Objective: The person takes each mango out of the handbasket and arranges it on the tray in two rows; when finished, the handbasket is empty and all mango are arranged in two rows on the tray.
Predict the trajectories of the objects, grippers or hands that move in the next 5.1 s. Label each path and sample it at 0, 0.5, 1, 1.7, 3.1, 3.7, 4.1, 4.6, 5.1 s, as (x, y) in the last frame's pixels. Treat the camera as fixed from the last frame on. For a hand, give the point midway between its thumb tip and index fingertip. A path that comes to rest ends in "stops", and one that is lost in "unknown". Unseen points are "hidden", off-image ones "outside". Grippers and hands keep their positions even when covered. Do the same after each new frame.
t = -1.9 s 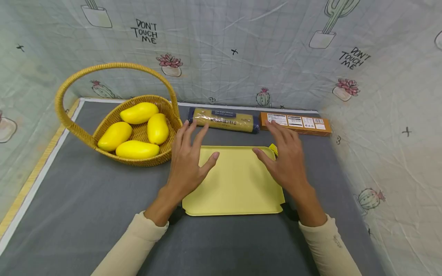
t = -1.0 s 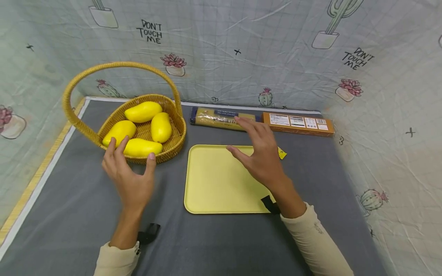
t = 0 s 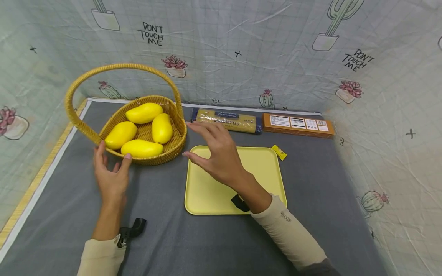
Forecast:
yellow mango: (142, 149) (142, 149) (142, 149) (137, 148) (138, 134) (149, 130) (162, 131) (180, 135) (196, 139)
right hand: (184, 140) (159, 140) (145, 139) (134, 144) (136, 133) (146, 131) (159, 132) (176, 136) (192, 141)

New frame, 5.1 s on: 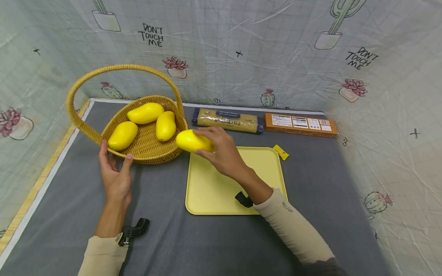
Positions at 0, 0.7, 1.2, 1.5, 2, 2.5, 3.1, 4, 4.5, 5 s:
yellow mango: (194, 141) (205, 153) (205, 154) (212, 152) stops
yellow mango: (166, 126) (166, 126) (166, 126) (166, 126) (166, 126) (166, 126) (162, 125) (160, 128) (156, 135) (154, 133)
right hand: (192, 142) (203, 152) (204, 152) (196, 148) (176, 138) (162, 128) (154, 125) (154, 125) (150, 135) (149, 136)

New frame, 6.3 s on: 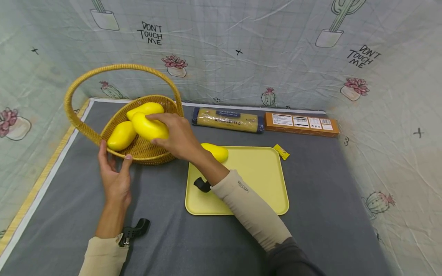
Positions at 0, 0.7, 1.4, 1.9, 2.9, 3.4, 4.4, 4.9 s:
yellow mango: (150, 127) (166, 132) (190, 138) (210, 140) (243, 145) (253, 155) stops
right hand: (147, 129) (164, 134) (186, 139) (207, 141) (241, 146) (251, 153) (246, 149) (221, 142)

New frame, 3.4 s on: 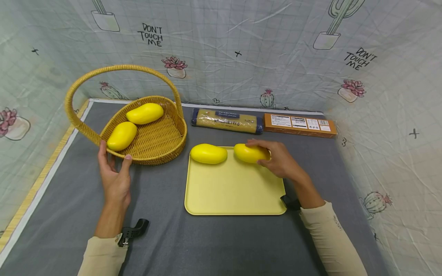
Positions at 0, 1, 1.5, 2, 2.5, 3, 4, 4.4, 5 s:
right hand: (250, 154) (245, 149) (221, 142) (190, 138) (162, 133) (145, 123) (136, 114) (139, 114) (140, 114)

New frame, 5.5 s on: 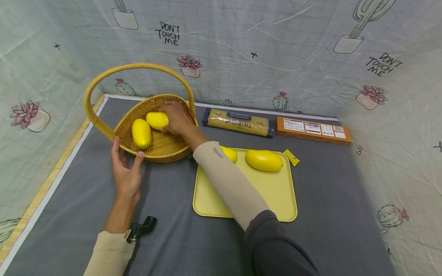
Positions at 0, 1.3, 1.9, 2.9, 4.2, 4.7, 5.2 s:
yellow mango: (160, 120) (162, 128) (178, 141) (209, 168) (216, 182) (225, 184) (225, 184)
right hand: (157, 120) (161, 128) (176, 140) (207, 168) (212, 181) (194, 166) (173, 152)

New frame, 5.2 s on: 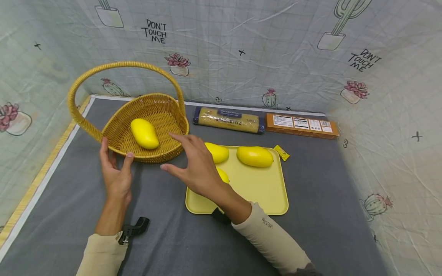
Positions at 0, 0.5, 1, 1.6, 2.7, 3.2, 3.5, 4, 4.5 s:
yellow mango: (144, 133) (144, 133) (144, 133) (142, 130) (141, 129) (136, 124) (133, 123) (134, 127) (153, 134)
right hand: (163, 151) (145, 141) (135, 136) (133, 127) (138, 130) (131, 124) (128, 124) (130, 129) (148, 136)

